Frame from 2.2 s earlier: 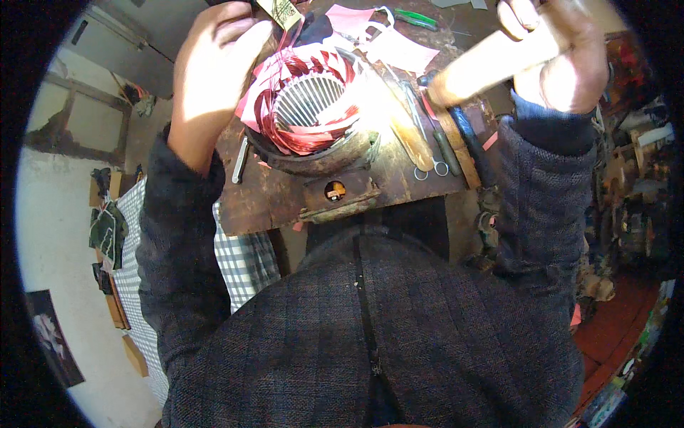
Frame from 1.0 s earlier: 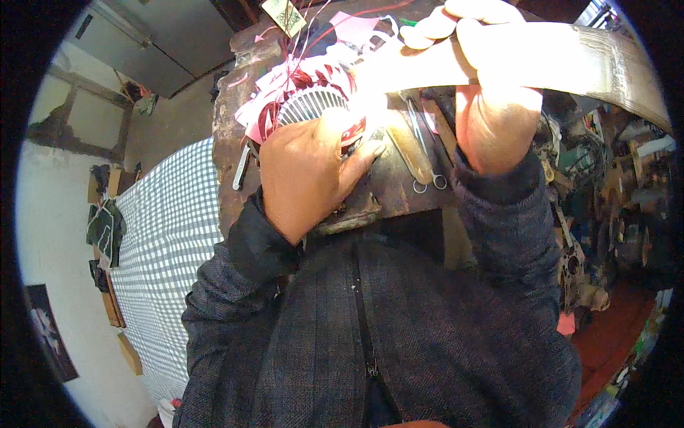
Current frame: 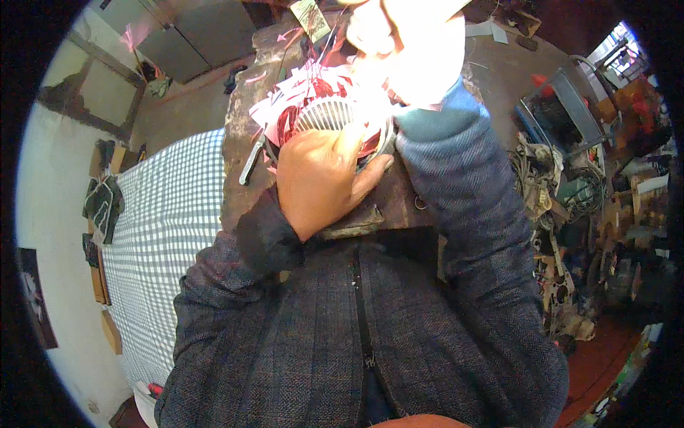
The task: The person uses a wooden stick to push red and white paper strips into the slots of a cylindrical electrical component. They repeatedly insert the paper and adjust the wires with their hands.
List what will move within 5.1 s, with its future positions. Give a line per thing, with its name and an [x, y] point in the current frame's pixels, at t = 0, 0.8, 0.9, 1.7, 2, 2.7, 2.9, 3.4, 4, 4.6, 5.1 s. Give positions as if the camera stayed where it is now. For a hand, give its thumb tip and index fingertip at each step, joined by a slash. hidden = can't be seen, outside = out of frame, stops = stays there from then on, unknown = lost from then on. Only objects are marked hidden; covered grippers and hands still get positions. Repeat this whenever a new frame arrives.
flat wooden stick: [411, 24] hidden hidden [392, 28] [395, 8] [391, 6] [337, 24] [348, 13] [397, 41] [388, 38] [444, 68]
cylindrical motor stator with copper windings and paper strips: [329, 126] [330, 123] [328, 122] [342, 129] [350, 127] [346, 136] [350, 135] [353, 133] [347, 128] [336, 128] [324, 129]
left hand: [383, 162]/[361, 139] [377, 155]/[363, 136] [377, 156]/[364, 136] [331, 90]/[337, 76] [334, 92]/[336, 72] [342, 104]/[318, 59] [342, 100]/[324, 57] [335, 90]/[331, 67] [328, 89]/[323, 77] [338, 88]/[339, 72] [331, 92]/[339, 77]
right hand: [440, 4]/outside outside/[291, 11] outside/[292, 8] outside outside outside outside outside outside outside outside

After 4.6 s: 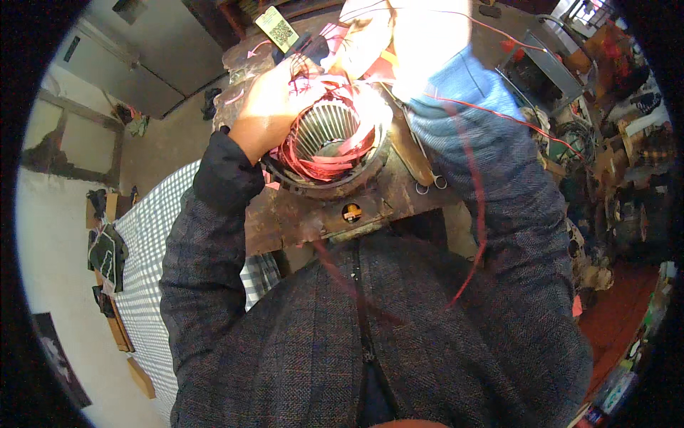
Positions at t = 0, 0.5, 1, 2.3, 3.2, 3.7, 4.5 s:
flat wooden stick: [369, 37] [424, 56] hidden [447, 31] [336, 46] [362, 33] [414, 83]
left hand: [322, 92]/[319, 77] [316, 98]/[320, 82] [311, 95]/[311, 85] [321, 89]/[295, 89] [324, 86]/[302, 70] [324, 88]/[317, 68] [321, 88]/[321, 75]
right hand: outside outside outside [417, 23]/[395, 17] [304, 3]/[312, 14] outside outside

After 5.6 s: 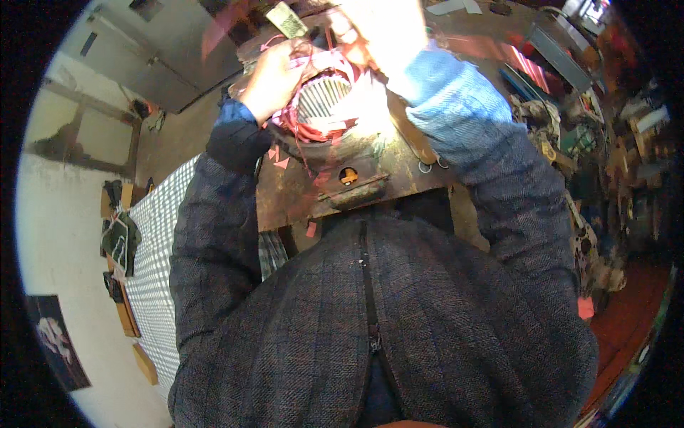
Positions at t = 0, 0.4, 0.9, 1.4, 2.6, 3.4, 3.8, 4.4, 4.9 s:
flat wooden stick: [361, 45] [380, 25] [294, 51] [286, 39] [225, 78] [443, 101] [435, 134] [420, 114] [420, 114]
left hand: [324, 65]/[318, 57] [299, 61]/[299, 33] [317, 135]/[273, 101] [319, 129]/[311, 127] [326, 131]/[324, 120] [263, 126]/[259, 98] [244, 142]/[247, 116] [261, 132]/[276, 116] [259, 121]/[278, 109]
right hand: outside outside outside [250, 2]/[264, 5] [172, 13]/[159, 31] [444, 126]/[450, 115] [436, 113]/[439, 91] [407, 157]/[403, 139] [345, 176]/[335, 157]

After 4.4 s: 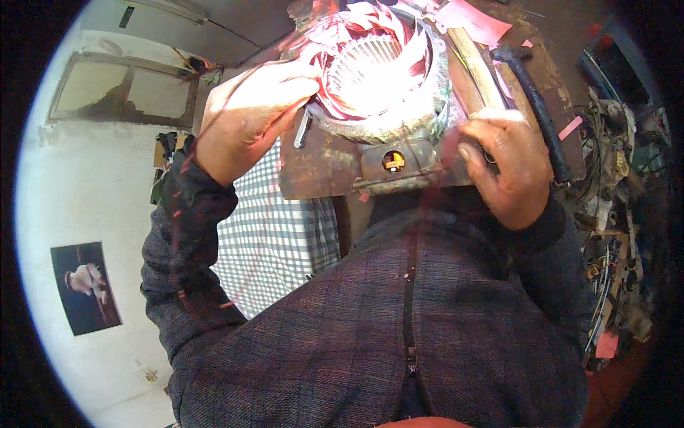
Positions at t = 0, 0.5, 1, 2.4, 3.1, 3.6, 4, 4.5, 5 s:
left hand: [291, 102]/[309, 83] [290, 88]/[312, 74] [307, 78]/[320, 67] [325, 90]/[337, 82] [333, 87]/[339, 88] [317, 91]/[331, 76] [333, 85]/[327, 80] [331, 88]/[338, 82] [322, 94]/[320, 85]
right hand: [471, 148]/[469, 125] [388, 165]/[376, 142] [333, 127]/[310, 103] [371, 106]/[349, 100] [391, 106]/[357, 98] [410, 94]/[400, 77] [423, 101]/[396, 79] [394, 115]/[363, 93] [412, 126]/[396, 101]

